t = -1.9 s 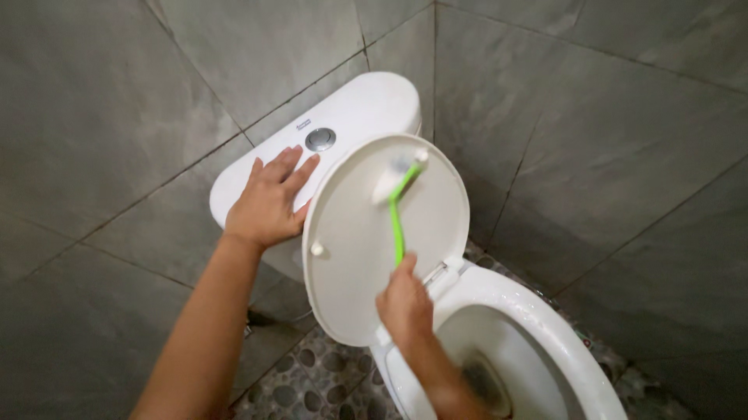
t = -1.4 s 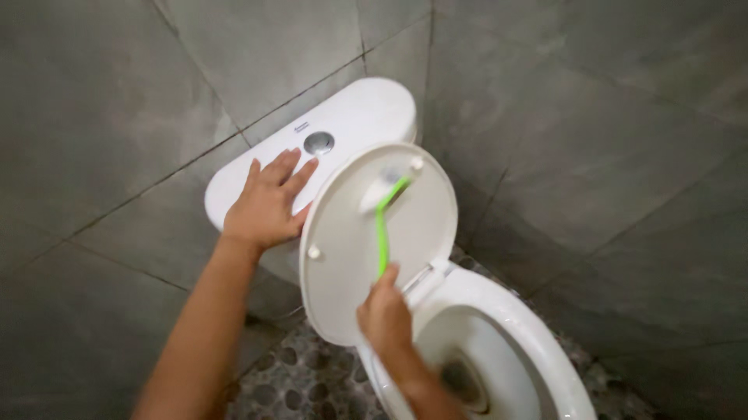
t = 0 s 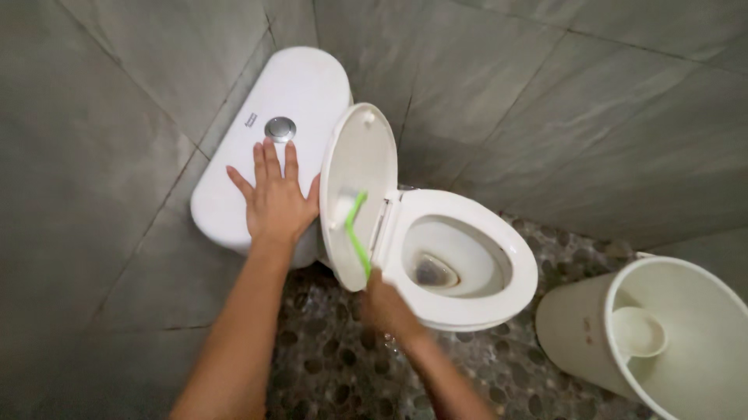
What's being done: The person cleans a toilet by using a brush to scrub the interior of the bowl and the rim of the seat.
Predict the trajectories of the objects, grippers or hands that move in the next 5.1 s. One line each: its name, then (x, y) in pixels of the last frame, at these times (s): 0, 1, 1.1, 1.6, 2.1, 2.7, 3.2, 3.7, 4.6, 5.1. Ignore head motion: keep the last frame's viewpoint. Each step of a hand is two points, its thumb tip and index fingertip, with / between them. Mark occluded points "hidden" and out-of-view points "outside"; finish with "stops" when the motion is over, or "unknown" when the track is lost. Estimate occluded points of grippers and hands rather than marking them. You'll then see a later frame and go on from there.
green toilet brush with white bristles: (349, 228) (370, 280) (377, 268) (383, 249) (387, 231) (400, 189) (383, 162) (388, 167) (399, 164) (397, 158)
left hand: (317, 180)/(286, 144) (326, 184)/(295, 151) (325, 186)/(295, 155) (328, 184)/(297, 149) (324, 187)/(294, 154) (326, 193)/(301, 157) (329, 194)/(299, 158) (330, 194)/(302, 158) stops
right hand: (364, 292)/(370, 268) (374, 330)/(383, 310) (377, 313)/(383, 302) (380, 303)/(393, 290) (390, 277)/(400, 267) (403, 232)/(413, 217) (388, 222)/(395, 203) (390, 219)/(398, 208) (391, 207)/(397, 208) (397, 214)/(407, 203)

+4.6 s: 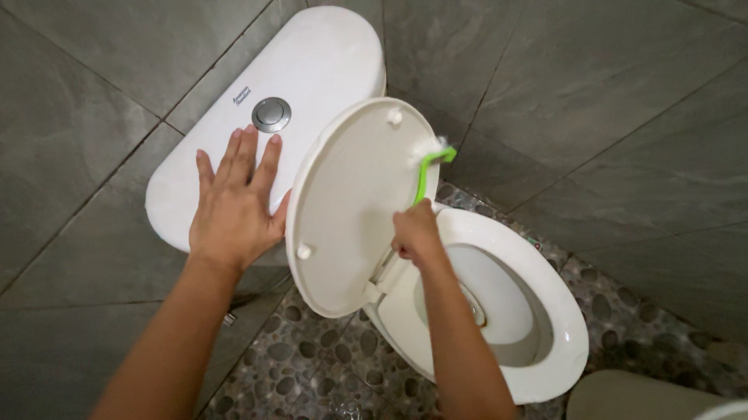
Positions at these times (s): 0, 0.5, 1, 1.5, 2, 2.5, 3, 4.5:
green toilet brush with white bristles: (424, 167) (425, 159) (413, 161) (427, 170) (415, 150) (367, 138) (322, 170) (334, 289)
left hand: (295, 192)/(274, 139) (296, 189)/(275, 137) (291, 194)/(272, 139) (292, 191)/(270, 138) (290, 188)/(265, 133) (285, 183)/(258, 130) (280, 180)/(255, 127) (243, 215)/(251, 169)
right hand: (398, 217)/(407, 220) (403, 227)/(421, 217) (400, 235)/(421, 212) (407, 227)/(424, 220) (389, 209)/(401, 206) (342, 225)/(365, 216) (316, 293)/(348, 257) (315, 359)/(317, 362)

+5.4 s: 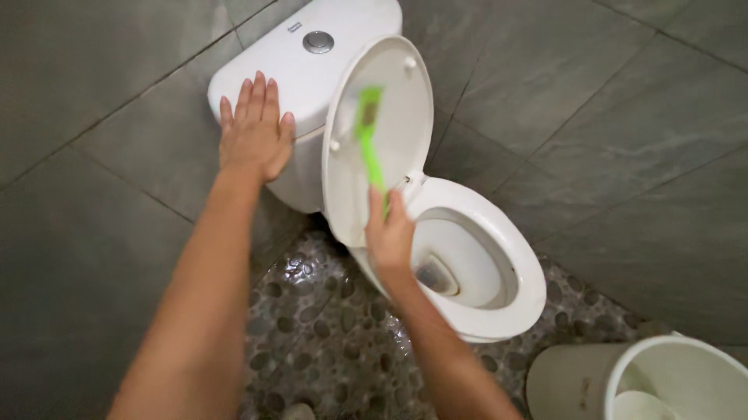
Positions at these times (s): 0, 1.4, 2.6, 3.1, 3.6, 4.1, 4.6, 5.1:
green toilet brush with white bristles: (367, 142) (438, 142) (446, 166) (498, 202) (501, 219) (464, 205) (465, 211) (433, 204)
left hand: (289, 118)/(269, 82) (307, 68)/(271, 38) (377, 308)/(357, 314) (425, 335)/(389, 334) (464, 364)/(425, 356) (482, 346)/(438, 329) (395, 275)/(355, 262) (293, 66)/(260, 33)
right hand: (375, 194)/(380, 203) (455, 148)/(458, 170) (466, 176)/(474, 197) (514, 213)/(518, 233) (519, 233)/(520, 240) (490, 217)/(489, 215) (491, 233)/(489, 223) (455, 228)/(457, 225)

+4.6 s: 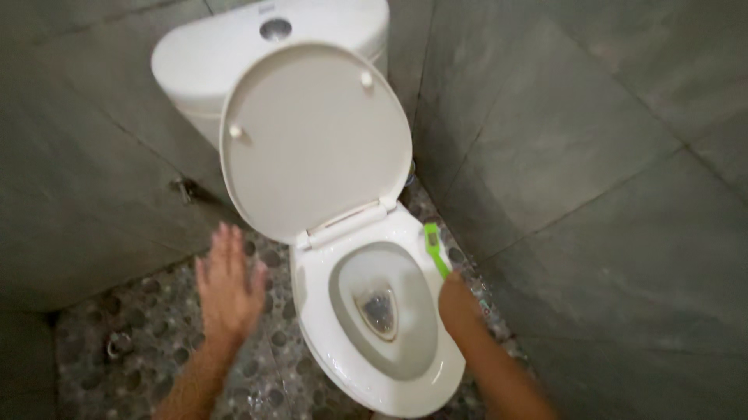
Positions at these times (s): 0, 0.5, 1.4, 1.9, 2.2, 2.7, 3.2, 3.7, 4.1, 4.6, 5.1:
green toilet brush with white bristles: (435, 251) (405, 228) (399, 217) (440, 249) (420, 206) (432, 229) (435, 251) (426, 250) (452, 308) (463, 318) (473, 317)
left hand: (264, 262)/(232, 231) (216, 14)/outside outside outside outside outside outside (326, 10)/outside (328, 33)/outside stops
right hand: (450, 287)/(456, 277) (412, 262)/(419, 262) (387, 251)/(394, 254) (425, 276)/(433, 279) (401, 235)/(408, 239) (411, 255)/(419, 264) (408, 276)/(421, 283) (401, 273)/(407, 280) (415, 306)/(428, 317) (430, 320)/(443, 330) (428, 331)/(439, 332)

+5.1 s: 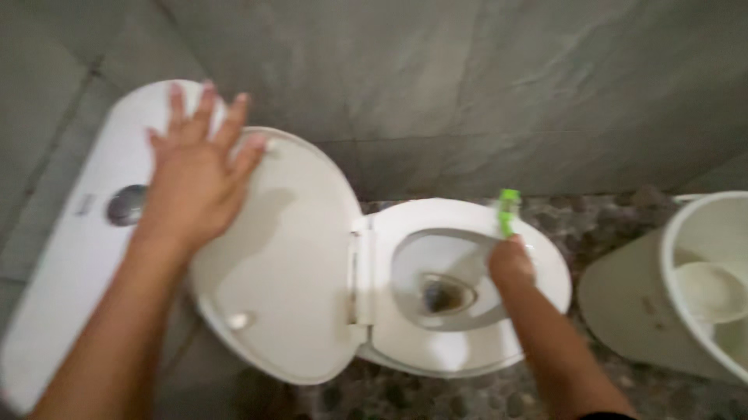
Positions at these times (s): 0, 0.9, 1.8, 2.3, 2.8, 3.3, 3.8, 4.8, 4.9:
green toilet brush with white bristles: (506, 217) (445, 226) (498, 318) (457, 348) (423, 344) (433, 353) (440, 361) (388, 350) (383, 361)
left hand: (264, 140)/(241, 96) (283, 140)/(256, 103) (289, 214)/(240, 135) (288, 218)/(241, 142) (292, 221)/(242, 149) (287, 229)/(236, 154) (291, 229)/(227, 163) (280, 224)/(221, 159) (279, 224)/(218, 158)
right hand: (500, 261)/(503, 253) (463, 257)/(469, 250) (528, 361)/(537, 351) (484, 388)/(494, 402) (440, 399)/(445, 394) (450, 401)/(460, 393) (453, 409)/(459, 412) (404, 398)/(410, 398) (400, 413)/(405, 412)

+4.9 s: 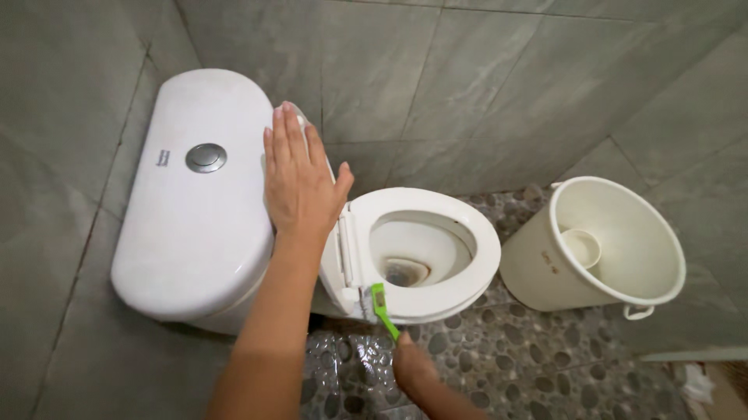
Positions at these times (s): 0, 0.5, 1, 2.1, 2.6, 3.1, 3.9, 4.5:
green toilet brush with white bristles: (381, 310) (379, 299) (381, 286) (389, 302) (394, 301) (401, 298) (398, 294) (431, 285)
left hand: (346, 165)/(307, 121) (345, 166)/(310, 125) (345, 168)/(311, 128) (339, 164)/(306, 127) (365, 170)/(327, 114) (366, 169)/(326, 111) (362, 169)/(323, 114) (355, 170)/(314, 119)
right hand: (403, 344)/(405, 346) (395, 330)/(397, 331) (392, 328)/(397, 324) (405, 340)/(410, 338) (408, 323)/(416, 338) (420, 341)/(418, 319) (416, 324)/(418, 318) (446, 317)/(449, 316)

